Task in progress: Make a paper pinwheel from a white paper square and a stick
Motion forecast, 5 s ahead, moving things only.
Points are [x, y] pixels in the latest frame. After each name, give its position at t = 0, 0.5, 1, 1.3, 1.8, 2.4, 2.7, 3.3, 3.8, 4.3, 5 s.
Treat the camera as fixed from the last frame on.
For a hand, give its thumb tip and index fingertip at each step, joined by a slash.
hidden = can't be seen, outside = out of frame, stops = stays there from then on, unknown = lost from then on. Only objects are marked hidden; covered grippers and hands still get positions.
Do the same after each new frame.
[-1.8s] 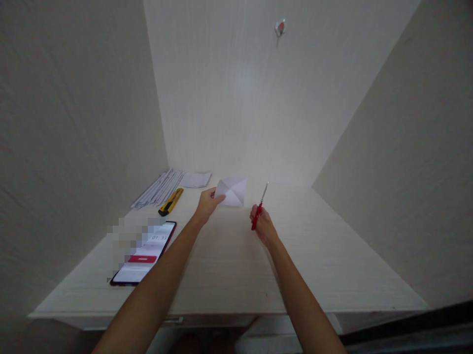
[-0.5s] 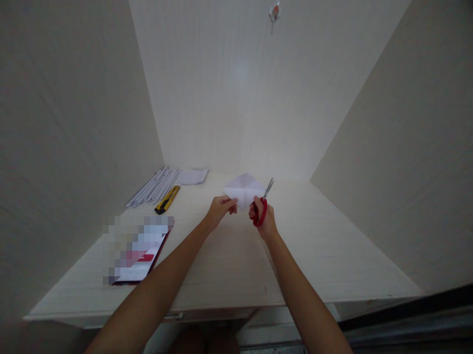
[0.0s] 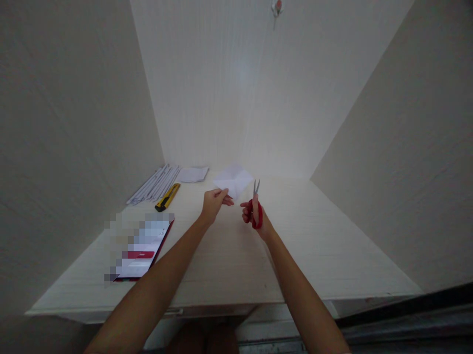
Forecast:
red-handled scissors: [255, 205] [244, 211] stops
right hand: [257, 195]/[242, 206] [244, 203]/[230, 220] [242, 204]/[229, 221] [242, 204]/[230, 221] [242, 204]/[231, 221] [243, 204]/[234, 221] [242, 203]/[235, 221] [242, 203]/[240, 220] stops

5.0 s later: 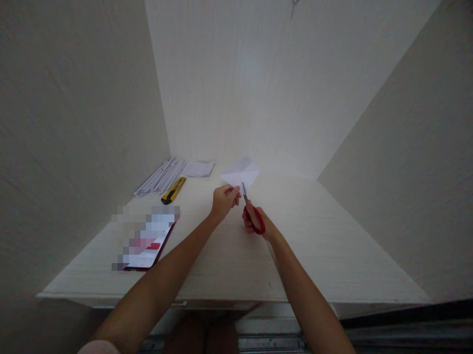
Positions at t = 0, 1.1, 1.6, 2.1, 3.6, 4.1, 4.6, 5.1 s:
right hand: [248, 201]/[247, 219] [247, 202]/[247, 222] [247, 203]/[248, 222] [246, 203]/[249, 223] [246, 207]/[250, 220] [244, 206]/[250, 226] [243, 208]/[250, 225] [244, 219]/[250, 229]

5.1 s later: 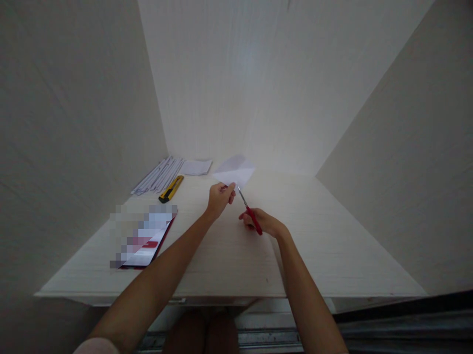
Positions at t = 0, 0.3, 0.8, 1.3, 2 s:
creased white paper square: [235, 170] [225, 165] [228, 173] [240, 180] [245, 187]
red-handled scissors: [249, 210] [251, 209] [273, 195] [272, 195] [269, 198]
left hand: [236, 184]/[233, 193] [228, 177]/[226, 187] [228, 181]/[225, 178] [232, 184]/[228, 183] [234, 184]/[235, 182]
right hand: [241, 216]/[248, 226] [245, 214]/[244, 220] [267, 188]/[260, 192] [268, 189]/[257, 192] [255, 194]/[261, 202]

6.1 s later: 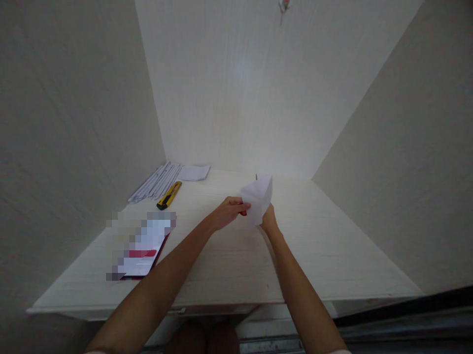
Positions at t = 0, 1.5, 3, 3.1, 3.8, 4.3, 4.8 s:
creased white paper square: [256, 199] [224, 170] [236, 173] stops
left hand: [250, 205]/[253, 209] [224, 181]/[224, 188] [234, 186]/[234, 197] stops

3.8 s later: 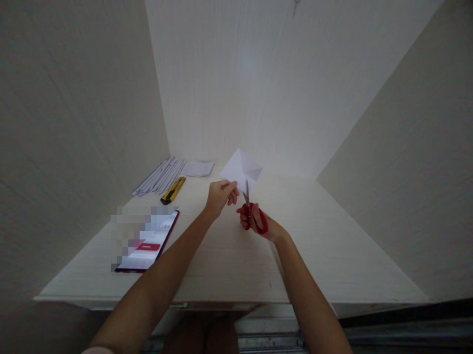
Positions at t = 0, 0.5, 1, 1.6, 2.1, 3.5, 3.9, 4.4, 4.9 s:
right hand: [254, 202]/[239, 214] [255, 201]/[240, 213] [254, 202]/[241, 214] [252, 202]/[244, 214] [250, 202]/[247, 215] stops

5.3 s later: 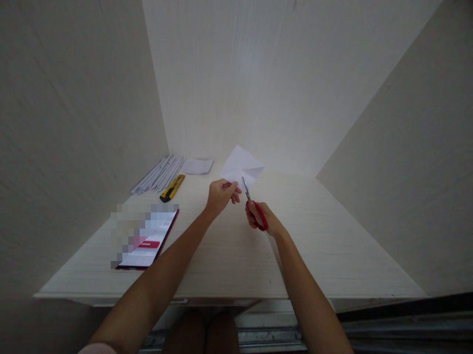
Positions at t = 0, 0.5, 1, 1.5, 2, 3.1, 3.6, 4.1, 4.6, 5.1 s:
creased white paper square: [241, 168] [238, 169] [239, 168] [239, 168] [239, 169] [240, 170] [238, 171] [224, 162] [236, 172] [243, 179]
red-handled scissors: [251, 205] [250, 204] [251, 204] [251, 204] [252, 206] [253, 207] [251, 207] [251, 207] [268, 196] [272, 197]
left hand: [240, 183]/[239, 191] [240, 182]/[238, 192] [240, 183]/[239, 193] [241, 183]/[240, 194] [241, 183]/[240, 194] [241, 185]/[240, 196] [239, 184]/[238, 194] [227, 177]/[226, 186] [235, 183]/[232, 178] [237, 188]/[231, 187]
right hand: [248, 201]/[251, 214] [248, 202]/[251, 214] [249, 201]/[252, 215] [249, 200]/[252, 216] [249, 202]/[252, 218] [247, 202]/[253, 218] [246, 207]/[253, 216] [251, 213]/[246, 218] [263, 191]/[257, 193] [266, 191]/[261, 197]

